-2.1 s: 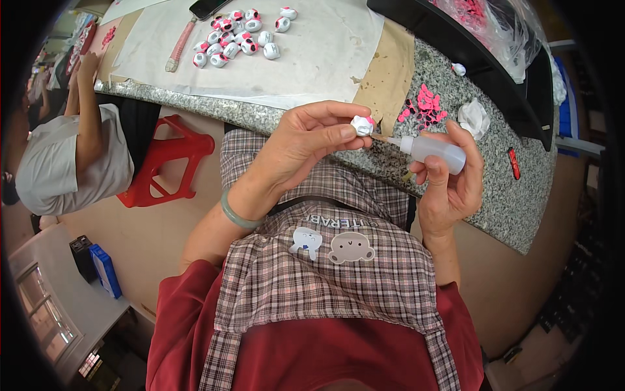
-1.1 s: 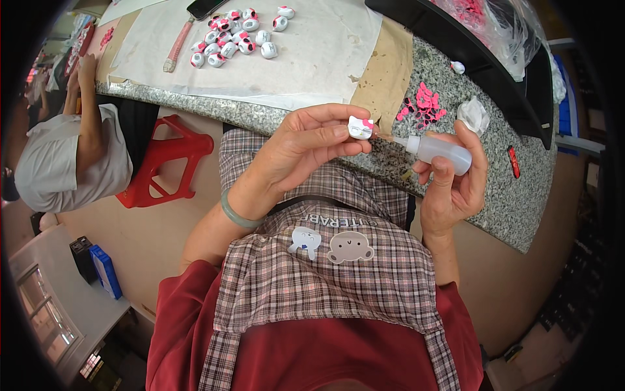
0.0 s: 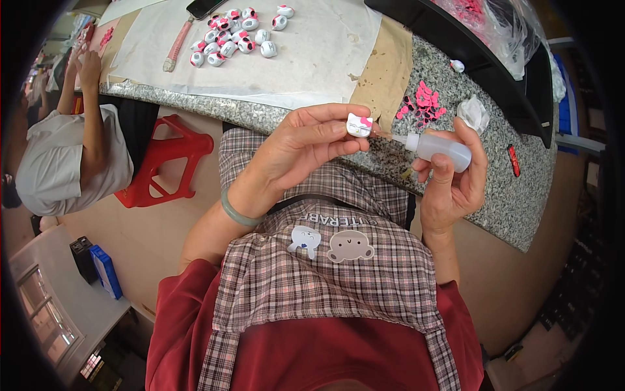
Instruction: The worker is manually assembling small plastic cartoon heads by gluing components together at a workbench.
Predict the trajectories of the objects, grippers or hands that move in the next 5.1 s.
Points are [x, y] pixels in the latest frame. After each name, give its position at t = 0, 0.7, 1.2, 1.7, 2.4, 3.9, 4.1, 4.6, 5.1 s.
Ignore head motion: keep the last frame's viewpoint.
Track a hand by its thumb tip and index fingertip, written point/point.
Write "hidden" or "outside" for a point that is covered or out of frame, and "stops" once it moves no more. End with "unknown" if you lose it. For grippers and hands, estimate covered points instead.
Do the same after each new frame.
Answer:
translucent glue bottle: [439, 151] [452, 135] [443, 135] [453, 140] [449, 149] [410, 161] [408, 160] [406, 161] [405, 169]
white cat head with pink bow: [359, 125] [346, 119] hidden hidden [357, 129] [370, 150] [368, 152] [368, 144] [374, 151]
tiny pink sunglasses: hidden hidden hidden hidden [419, 132] [376, 155] [374, 158] [372, 151] hidden
left hand: [342, 123]/[364, 110] [329, 119]/[351, 105] unknown
right hand: [438, 152]/[456, 120] [435, 127]/[443, 116] [431, 128]/[435, 119] [434, 136]/[437, 126] [424, 142]/[426, 138] [382, 158]/[390, 147] [380, 157]/[388, 146] [378, 152]/[384, 139] [375, 156]/[383, 148]

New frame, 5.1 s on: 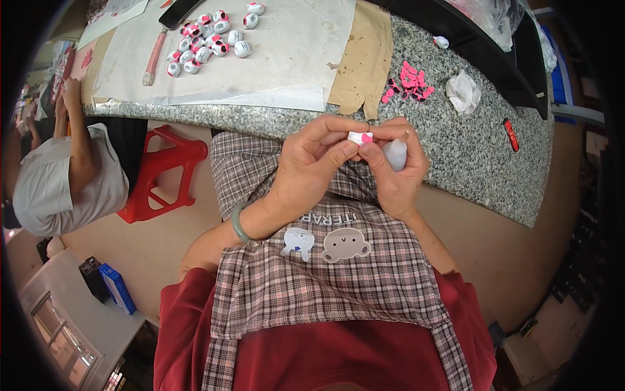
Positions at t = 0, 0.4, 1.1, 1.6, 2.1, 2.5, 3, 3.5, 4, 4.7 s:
translucent glue bottle: [395, 153] [395, 153] [413, 126] [432, 136] [468, 135] [466, 134] [466, 138] [462, 136] [458, 123] [453, 134]
white cat head with pink bow: [360, 138] [358, 135] [349, 124] [301, 76] [261, 41] [236, 23] stops
white cat head with pink bow: [441, 42] [441, 42] [441, 42] [441, 42] [441, 42] [441, 42] [431, 53] [413, 73] [368, 95] [367, 107]
left hand: [355, 142]/[362, 124] [355, 139]/[363, 126] [333, 122]/[343, 104] [233, 26]/[236, 14] [262, 23]/[273, 9] [404, 49]/[416, 40] [445, 49]/[442, 37] [403, 69]/[418, 56] [348, 94]/[369, 74] [355, 111]/[368, 88]
right hand: [362, 142]/[370, 134] [362, 141]/[372, 134] [379, 121]/[384, 117] [406, 123]/[405, 118] [448, 116]/[446, 113] [450, 114]/[448, 110] [452, 119]/[448, 115] [468, 124]/[462, 110] [460, 122]/[460, 100] [460, 142]/[471, 104]

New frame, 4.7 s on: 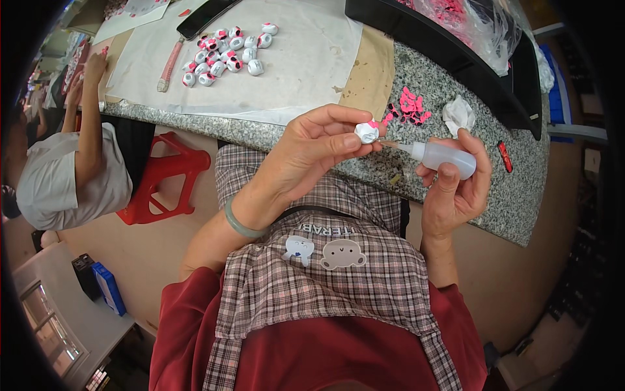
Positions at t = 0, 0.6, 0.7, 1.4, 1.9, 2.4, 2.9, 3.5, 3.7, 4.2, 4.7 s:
translucent glue bottle: [444, 158] [459, 160] [457, 159] [445, 163] [448, 162] [439, 159] [447, 157] [446, 158] [444, 160] [443, 159] [438, 158]
right hand: [450, 166]/[462, 130] [471, 170]/[477, 133] [471, 169]/[476, 132] [449, 168]/[464, 135] [452, 167]/[466, 135] [441, 163]/[455, 132] [452, 161]/[465, 132] [451, 162]/[464, 133] [448, 164]/[462, 133] [447, 164]/[461, 133] [442, 162]/[455, 131]

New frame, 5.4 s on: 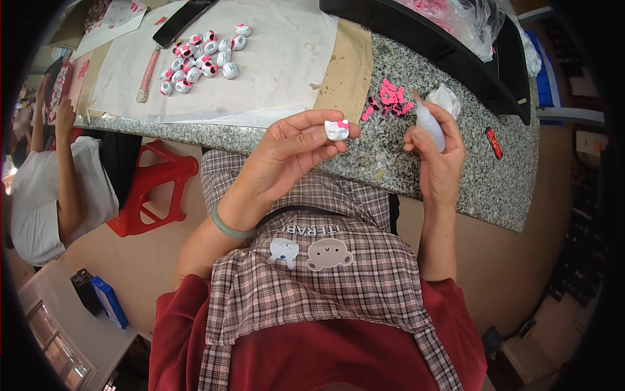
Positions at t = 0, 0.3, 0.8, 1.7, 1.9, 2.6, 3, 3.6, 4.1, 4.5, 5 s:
translucent glue bottle: [430, 127] [414, 125] [402, 124] [402, 146] [398, 147] [390, 158] [388, 149] [384, 153] [387, 152] [383, 156] [381, 152]
white cat head with pink bow: [337, 130] [332, 129] [324, 128] [349, 143] [348, 146] [345, 147] [345, 149] [345, 151] [346, 150] [340, 150] [338, 147]
tiny pink sunglasses: hidden hidden [370, 118] [357, 151] [353, 154] [351, 152] [351, 155] [351, 156] hidden hidden hidden
right hand: [419, 126]/[427, 115] [387, 124]/[395, 112] [378, 121]/[380, 116] [368, 151]/[369, 142] [364, 156]/[367, 148] [356, 155]/[364, 150] [356, 156]/[364, 152] [357, 155]/[366, 151] [355, 155]/[363, 147] [348, 154]/[356, 144] [346, 152]/[353, 144]

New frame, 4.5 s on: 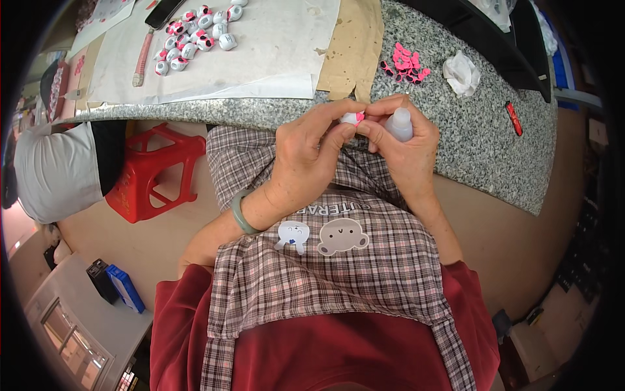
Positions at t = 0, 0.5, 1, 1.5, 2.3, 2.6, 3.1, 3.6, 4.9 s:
translucent glue bottle: [399, 124] [397, 120] [409, 116] [405, 127] [436, 101] [447, 98] [452, 104] [458, 105] [431, 98]
left hand: [349, 124]/[355, 103] [348, 124]/[353, 104] [344, 115]/[360, 96] [358, 121]/[369, 107] [166, 18]/[167, 2] [103, 29]/[103, 18] [104, 4]/outside unknown
right hand: [361, 122]/[369, 111] [358, 120]/[366, 111] [371, 118]/[373, 110] [369, 118]/[380, 117] [412, 83]/[412, 79] [426, 80]/[423, 81] [433, 83]/[429, 90] [436, 90]/[432, 90] [409, 77]/[418, 80]

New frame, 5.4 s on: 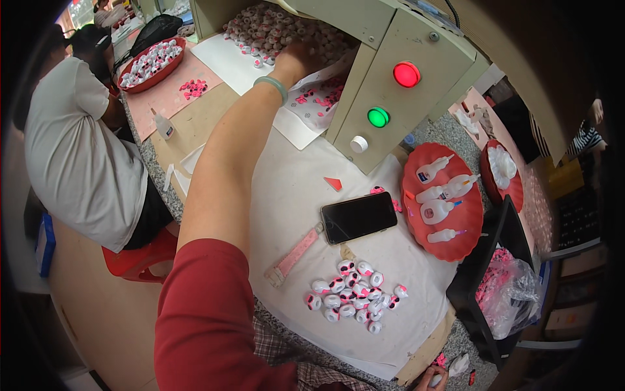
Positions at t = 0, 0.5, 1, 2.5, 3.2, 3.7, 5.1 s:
translucent glue bottle: [435, 380] [436, 382] outside outside outside outside outside
handful of white cat heads: hidden [258, 73] [433, 314] [428, 323] stops
white cat head with pink bow: hidden hidden hidden [402, 331] [409, 388] stops
left hand: [318, 56]/[317, 44] [248, 52]/[253, 53] [441, 318]/[442, 309] [396, 334]/[408, 324] outside/[418, 377] outside/[414, 380] outside/[409, 381]
right hand: [432, 369]/[431, 369] [433, 370]/[431, 371] [439, 381]/[439, 381] [437, 383]/[437, 382] outside/[446, 384] outside/[452, 388] outside

